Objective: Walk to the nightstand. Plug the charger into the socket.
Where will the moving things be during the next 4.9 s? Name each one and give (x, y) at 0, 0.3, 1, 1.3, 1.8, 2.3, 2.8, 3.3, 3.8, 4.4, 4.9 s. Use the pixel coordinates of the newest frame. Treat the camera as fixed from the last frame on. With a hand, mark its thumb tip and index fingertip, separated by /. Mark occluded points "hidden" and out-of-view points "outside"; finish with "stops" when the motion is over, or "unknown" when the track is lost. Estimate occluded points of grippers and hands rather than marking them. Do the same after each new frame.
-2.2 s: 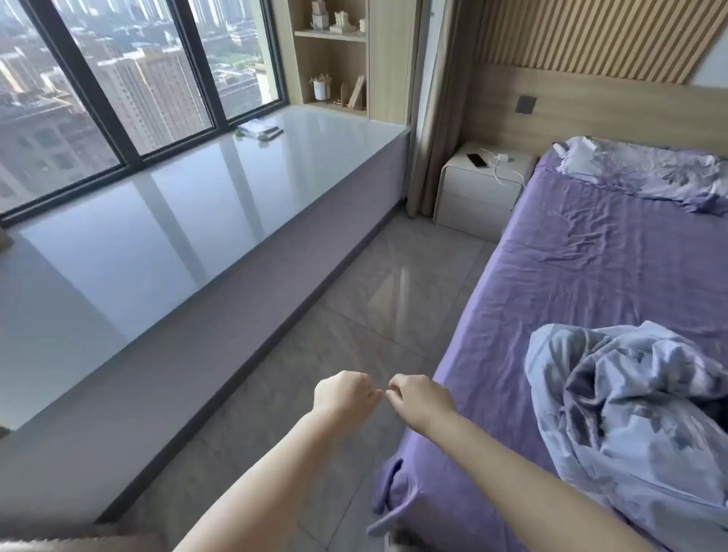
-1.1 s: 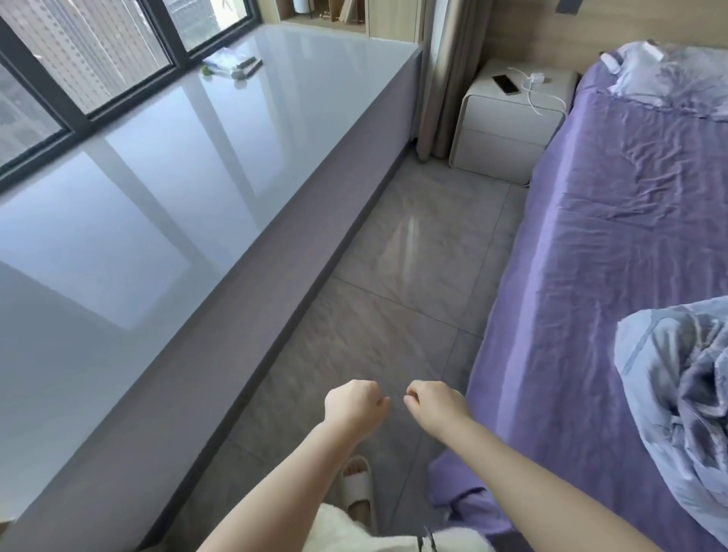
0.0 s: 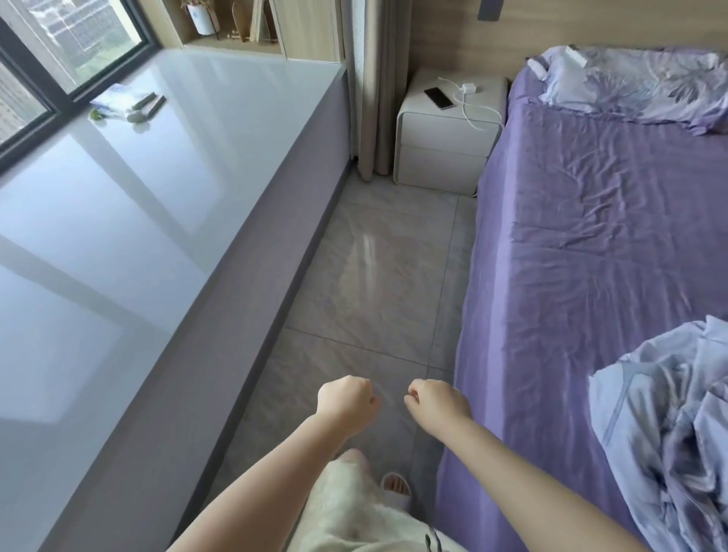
left hand: (371, 392)/(361, 401) (365, 338)/(356, 346) (380, 232)/(374, 242) (408, 195)/(401, 207) (422, 152)/(416, 162) (430, 120)/(427, 132) (460, 91)/(454, 102) (461, 73)/(455, 84) (455, 62)/(452, 73) (468, 62)/(465, 72) (461, 81)/(459, 84)
right hand: (412, 389)/(412, 389) (407, 335)/(409, 340) (414, 239)/(417, 247) (438, 203)/(441, 213) (446, 151)/(447, 160) (450, 123)/(449, 131) (478, 93)/(477, 102) (475, 73)/(475, 83) (476, 63)/(479, 63) (482, 67)/(482, 75) (471, 82)/(473, 87)

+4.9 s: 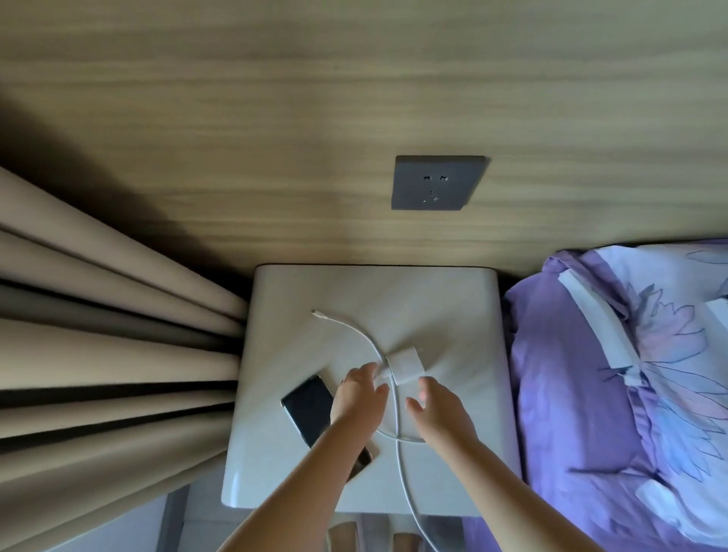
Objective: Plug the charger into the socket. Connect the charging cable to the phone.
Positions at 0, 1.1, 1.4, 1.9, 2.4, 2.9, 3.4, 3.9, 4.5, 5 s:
black smartphone: (321, 423) (321, 423) (321, 423) (321, 423) (321, 423) (321, 423) (321, 423) (334, 421) (306, 377) (173, 281)
white charger adapter: (405, 365) (423, 236) (431, 216) (433, 212) (434, 201) (432, 210) stops
white charging cable: (409, 501) (486, 546) (464, 543) (460, 531) (456, 519) (431, 506) (431, 506) (421, 506) (416, 485) outside
left hand: (381, 380)/(376, 359) (414, 353)/(425, 348) (414, 336)/(429, 323) (410, 325)/(423, 314) (422, 344)/(426, 338) (354, 375)/(358, 361) (318, 426)/(293, 427) (339, 418)/(313, 428) (301, 374)/(303, 369) (98, 272)/(212, 260)
right hand: (412, 390)/(419, 381) (422, 249)/(419, 248) (433, 225)/(425, 229) (439, 217)/(423, 233) (436, 199)/(417, 235) (414, 384)/(409, 377) (357, 395)/(364, 376) (371, 390)/(369, 380) (324, 343)/(319, 340) (210, 295)/(127, 291)

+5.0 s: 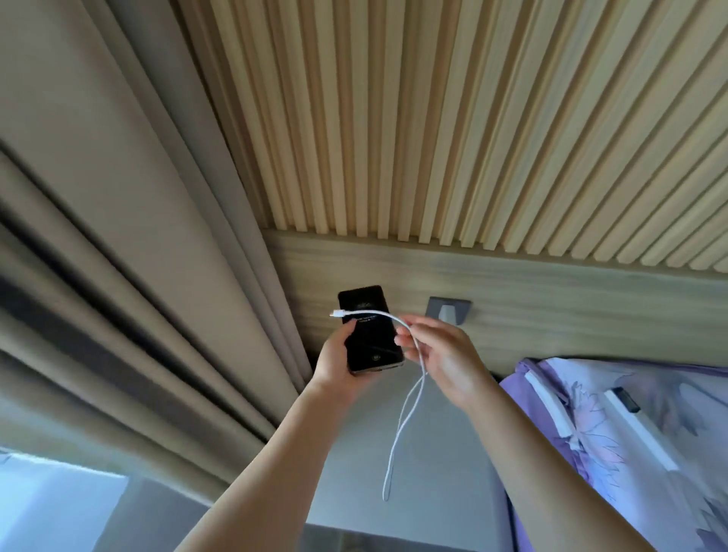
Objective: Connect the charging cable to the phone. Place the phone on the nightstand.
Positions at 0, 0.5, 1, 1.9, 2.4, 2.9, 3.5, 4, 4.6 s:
black smartphone: (370, 329) (420, 272) (480, 261) (556, 247) (561, 252) (559, 239) (628, 215) (699, 177) outside
white charging cable: (387, 492) outside outside outside outside outside outside outside outside
left hand: (359, 322)/(377, 325) (384, 250)/(432, 242) (421, 241)/(492, 233) (482, 218)/(546, 201) (475, 223)/(546, 218) (472, 214)/(538, 211) (535, 193)/(577, 187) (573, 166)/(658, 154) (606, 164)/(680, 158)
right hand: (407, 325)/(397, 321) (485, 283)/(452, 294) (553, 343)/(530, 369) (606, 381)/(603, 420) (591, 395)/(626, 468) (557, 378)/(557, 425) (675, 229)/(603, 206) (727, 203)/(637, 184) outside/(679, 177)

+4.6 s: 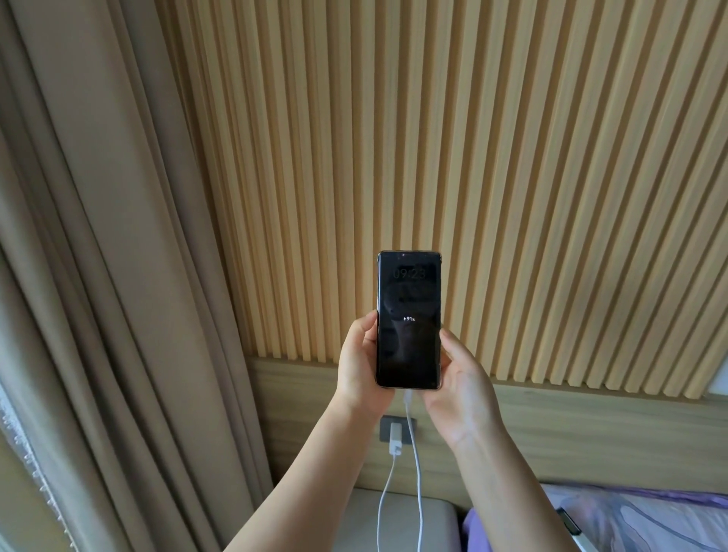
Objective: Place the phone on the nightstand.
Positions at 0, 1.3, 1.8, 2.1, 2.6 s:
black smartphone: (409, 320) (401, 422) (353, 506) (343, 537) outside
white charging cable: (421, 521) outside outside outside outside
left hand: (380, 315)/(410, 313) (387, 413)/(404, 408) (336, 505)/(347, 497) (325, 536)/(333, 529) outside
right hand: (437, 329)/(413, 320) (420, 426)/(403, 412) (369, 513)/(357, 494) (356, 551)/(353, 530) outside

